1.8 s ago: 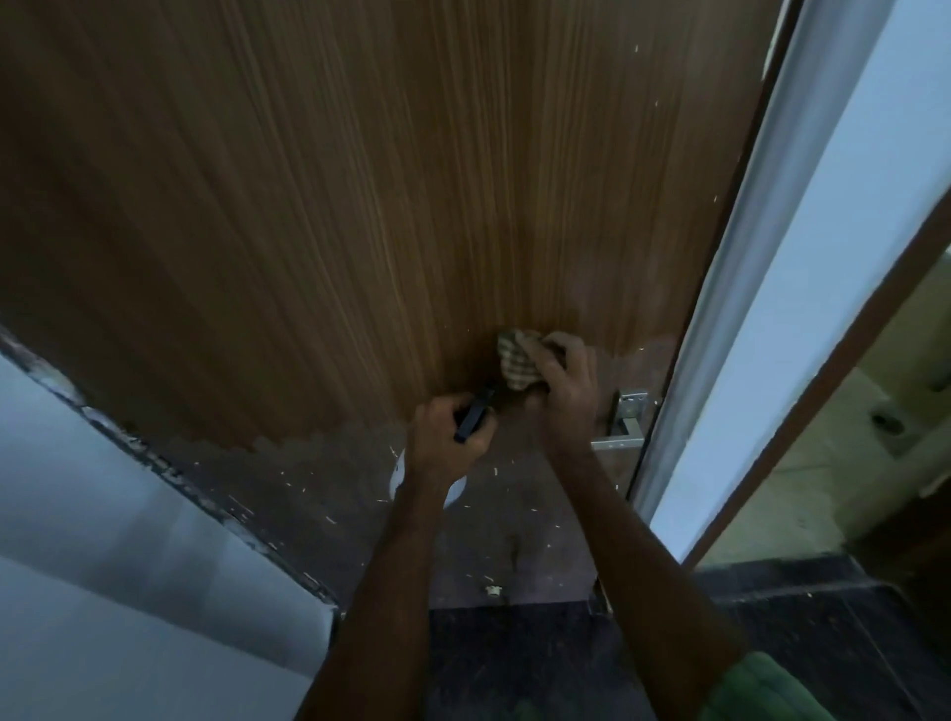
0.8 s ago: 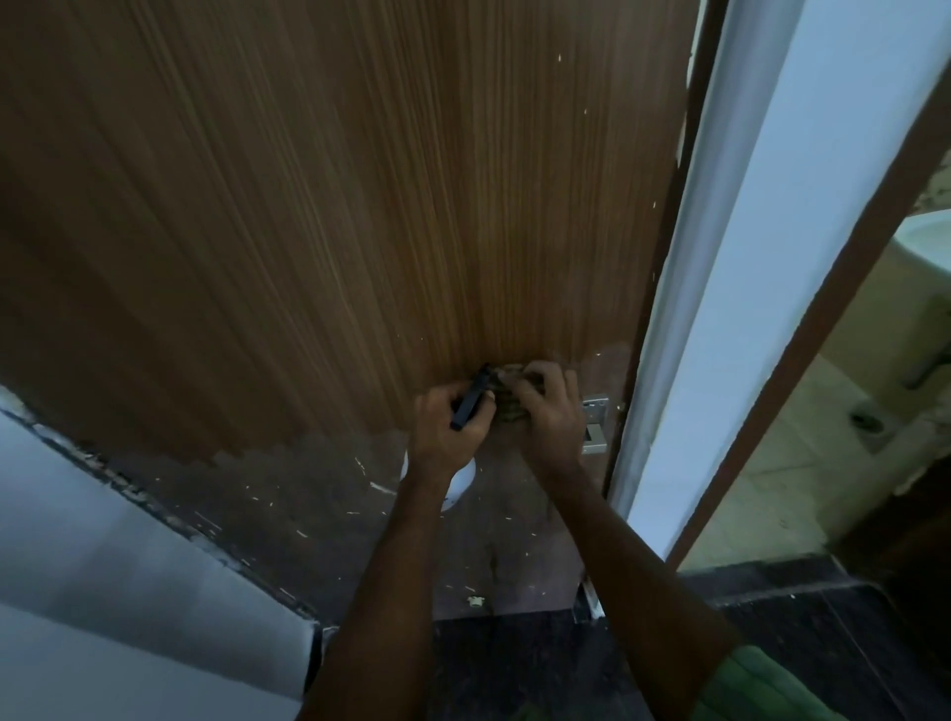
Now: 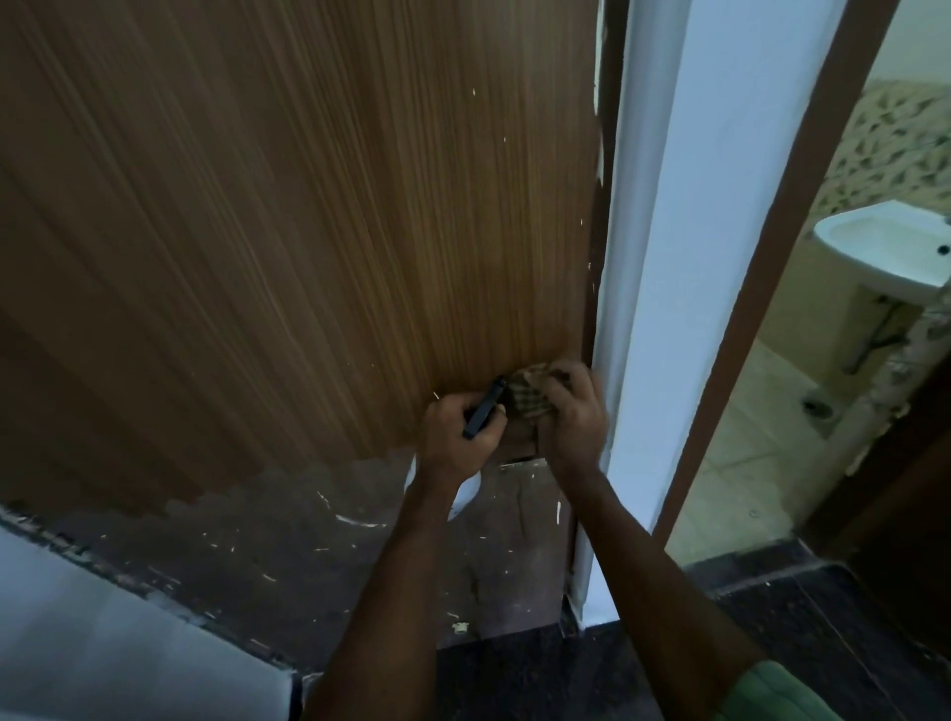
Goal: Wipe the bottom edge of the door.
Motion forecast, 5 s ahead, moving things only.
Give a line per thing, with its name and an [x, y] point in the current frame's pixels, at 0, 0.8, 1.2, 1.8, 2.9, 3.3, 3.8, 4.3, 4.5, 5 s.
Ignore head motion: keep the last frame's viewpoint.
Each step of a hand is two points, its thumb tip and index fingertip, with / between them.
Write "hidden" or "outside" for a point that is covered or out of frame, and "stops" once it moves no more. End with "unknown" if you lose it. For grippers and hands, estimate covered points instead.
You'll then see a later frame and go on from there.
white spray bottle with black nozzle: [455, 453] [473, 537] [459, 547] [440, 530] [471, 507] [486, 502] [485, 503] [489, 483] [480, 489] [450, 508]
checked cleaning cloth: [530, 392] [577, 412] [557, 469] [535, 461] [558, 440] [568, 435] [568, 428] [570, 434] [572, 450] [535, 483]
left hand: [497, 406]/[480, 434] [527, 506]/[518, 515] [515, 515]/[500, 535] [487, 490]/[462, 522] [517, 468]/[502, 490] [530, 464]/[516, 488] [530, 463]/[517, 485] [533, 445]/[523, 464] [525, 450]/[512, 474] [490, 461]/[474, 487]
right hand: [543, 389]/[538, 375] [590, 429]/[581, 398] [550, 487]/[566, 457] [532, 479]/[540, 448] [566, 461]/[561, 434] [580, 457]/[577, 425] [579, 453]/[582, 414] [575, 456]/[581, 424] [576, 478]/[580, 444] [545, 490]/[534, 475]

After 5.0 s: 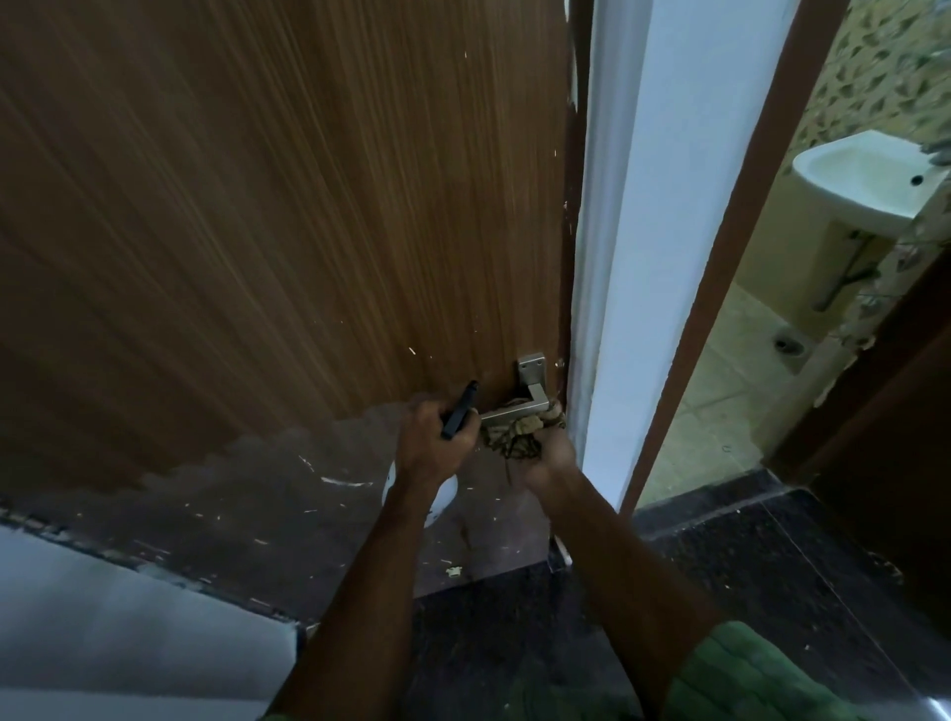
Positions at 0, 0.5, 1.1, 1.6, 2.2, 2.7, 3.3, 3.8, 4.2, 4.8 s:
white spray bottle with black nozzle: [434, 462] [425, 479] [415, 467] [406, 461] [400, 464] [400, 477] [410, 478] [428, 481] [436, 486] [430, 495]
checked cleaning cloth: [519, 433] [535, 427] [518, 387] [496, 408] [478, 421] [448, 417] [483, 415] [480, 440] [472, 442] [479, 444]
left hand: [472, 415]/[457, 441] [489, 450]/[479, 457] [474, 439]/[461, 444] [465, 431]/[450, 438] [459, 436]/[451, 439] [432, 423]/[426, 441] [447, 432]/[441, 446] [454, 431]/[449, 457] [457, 447]/[451, 453] [467, 460]/[452, 460]
right hand: [528, 439]/[517, 425] [552, 415]/[540, 401] [536, 396]/[523, 373] [521, 424]/[503, 410] [473, 431]/[469, 421] [456, 429]/[446, 411] [487, 457]/[464, 458] [473, 455]/[464, 449] [479, 443]/[470, 432] [477, 452]/[473, 443]

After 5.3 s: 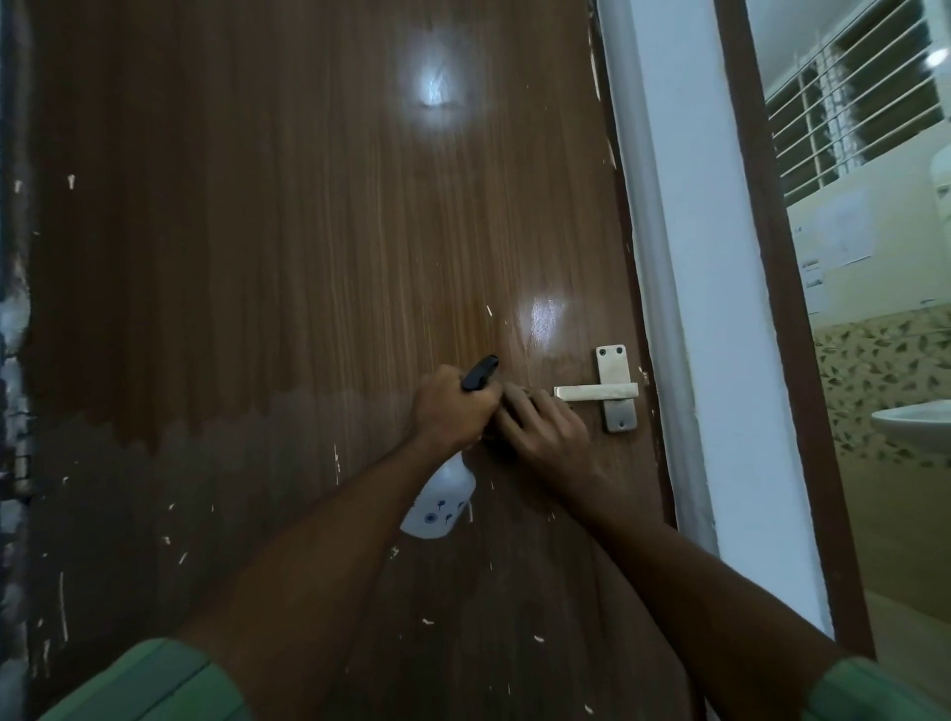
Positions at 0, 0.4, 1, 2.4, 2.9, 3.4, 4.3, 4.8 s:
white spray bottle with black nozzle: [447, 465] [430, 441] [448, 472] [424, 510] [345, 512] [278, 535] [252, 560] [149, 582]
checked cleaning cloth: [505, 424] [505, 345] [525, 411] [492, 435] [449, 382] [428, 360] [348, 385] [281, 447]
left hand: [495, 381]/[484, 409] [477, 359]/[473, 383] [496, 395]/[494, 424] [467, 424]/[465, 448] [401, 434]/[387, 458] [346, 452]/[319, 479] [307, 460]/[293, 487] [239, 476]/[219, 499]
right hand: [500, 411]/[504, 396] [507, 362]/[509, 332] [544, 443]/[533, 397] [493, 444]/[477, 410] [469, 397]/[452, 355] [437, 388]/[436, 333] [364, 422]/[344, 381] [313, 465]/[271, 432]

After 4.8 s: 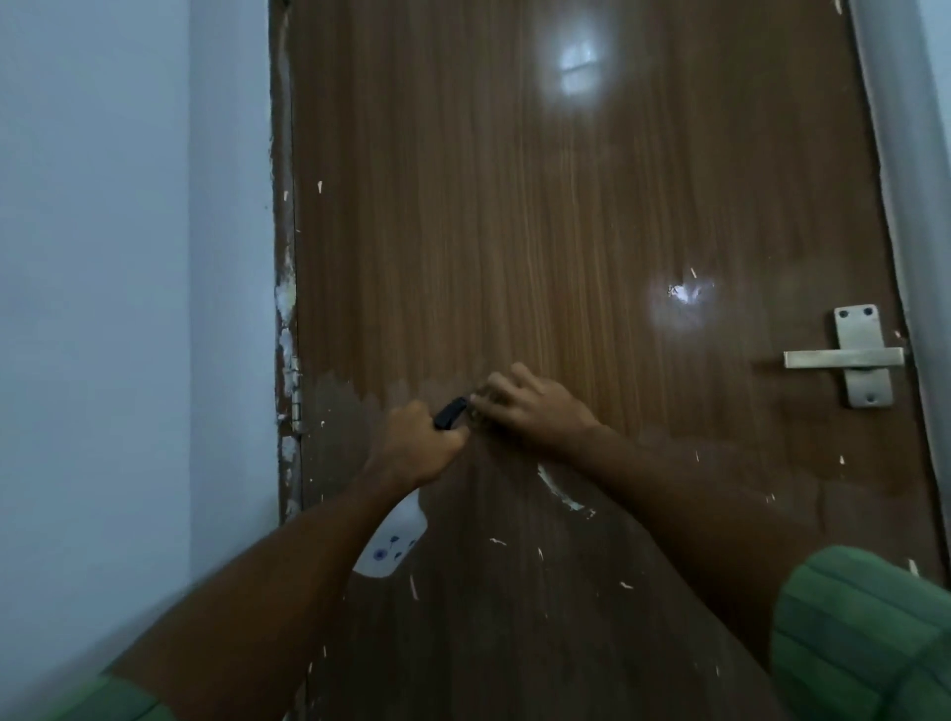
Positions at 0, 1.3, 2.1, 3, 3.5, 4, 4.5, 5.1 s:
white spray bottle with black nozzle: [401, 505] [315, 511] [276, 517] [251, 496] [271, 561] [256, 574] [256, 561] [302, 552]
checked cleaning cloth: [486, 406] [409, 365] [345, 360] [305, 362] [318, 402] [314, 527] [320, 503] [377, 481]
left hand: [460, 426]/[447, 444] [364, 438]/[352, 454] [319, 436]/[312, 451] [283, 412]/[283, 437] [300, 475]/[302, 492] [285, 490]/[289, 509] [292, 476]/[295, 496] [343, 471]/[344, 486]
right hand: [513, 424]/[478, 392] [438, 385]/[407, 352] [370, 375]/[347, 336] [324, 369]/[317, 346] [345, 417]/[323, 388] [337, 550]/[316, 533] [350, 512]/[312, 497] [388, 521]/[365, 470]

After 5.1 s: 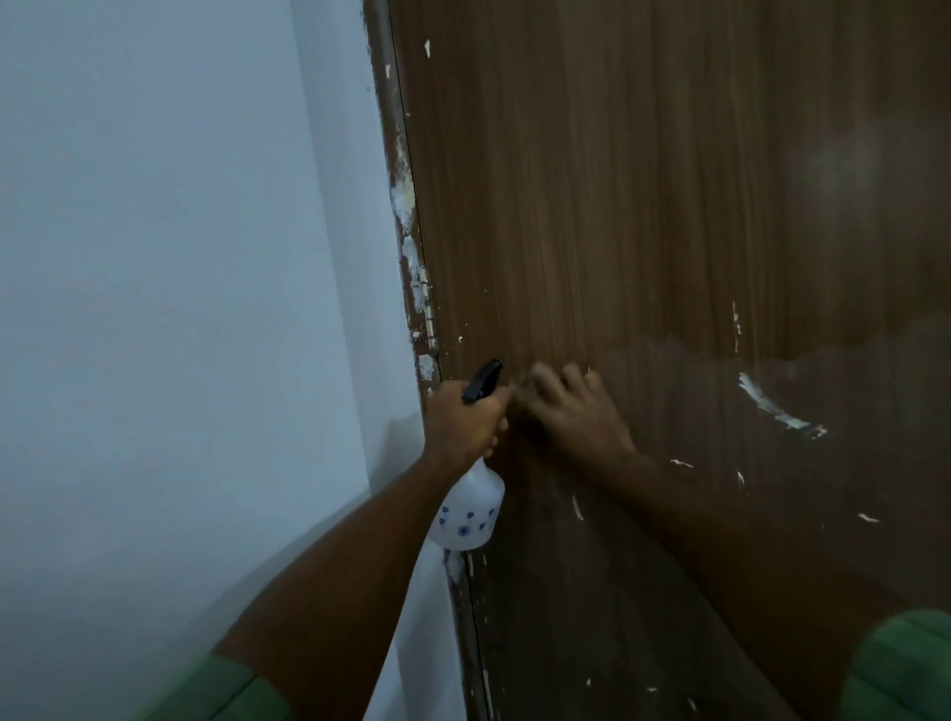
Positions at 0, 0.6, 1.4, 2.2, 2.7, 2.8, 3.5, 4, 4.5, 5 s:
white spray bottle with black nozzle: [470, 474] [507, 498] [557, 472] [654, 496] [718, 501] [739, 513] [878, 480] outside outside outside
checked cleaning cloth: [529, 400] [589, 365] [645, 397] [752, 422] [825, 315] [827, 326] outside outside outside outside
left hand: [501, 389]/[504, 406] [561, 426]/[553, 444] [600, 395]/[597, 413] [699, 410]/[692, 431] [830, 459]/[810, 479] [831, 445]/[810, 473] [940, 375]/[945, 410] outside outside outside
right hand: [544, 442]/[516, 388] [616, 375]/[572, 346] [661, 427]/[629, 381] [760, 457]/[728, 395] [874, 337]/[809, 292] [863, 358]/[814, 303] outside/[949, 388] outside outside outside

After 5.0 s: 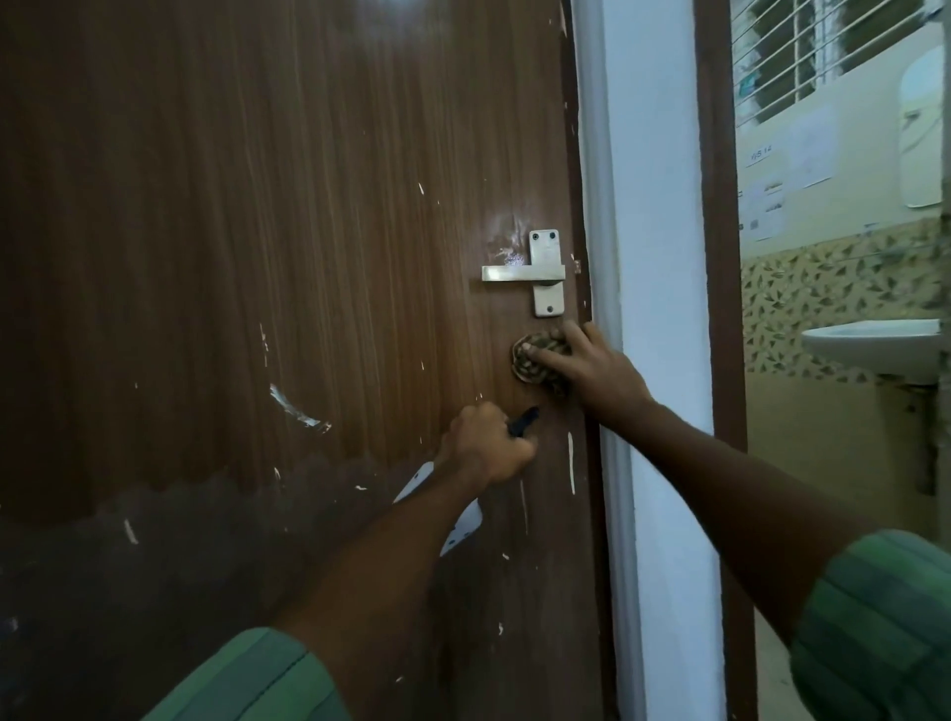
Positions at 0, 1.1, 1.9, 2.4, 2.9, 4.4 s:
white spray bottle with black nozzle: [458, 488] [450, 534] [405, 571] [328, 600] [312, 610] [111, 658]
checked cleaning cloth: [539, 360] [525, 512] [468, 508] [423, 477] [395, 430] [217, 523]
left hand: [530, 438]/[512, 452] [499, 461]/[488, 489] [441, 494]/[432, 521] [377, 518]/[365, 545] [348, 524]/[340, 550] [171, 562]/[158, 584]
right hand: [565, 385]/[532, 345] [535, 543]/[517, 500] [476, 531]/[453, 496] [432, 494]/[408, 451] [407, 451]/[398, 410] [242, 544]/[197, 504]

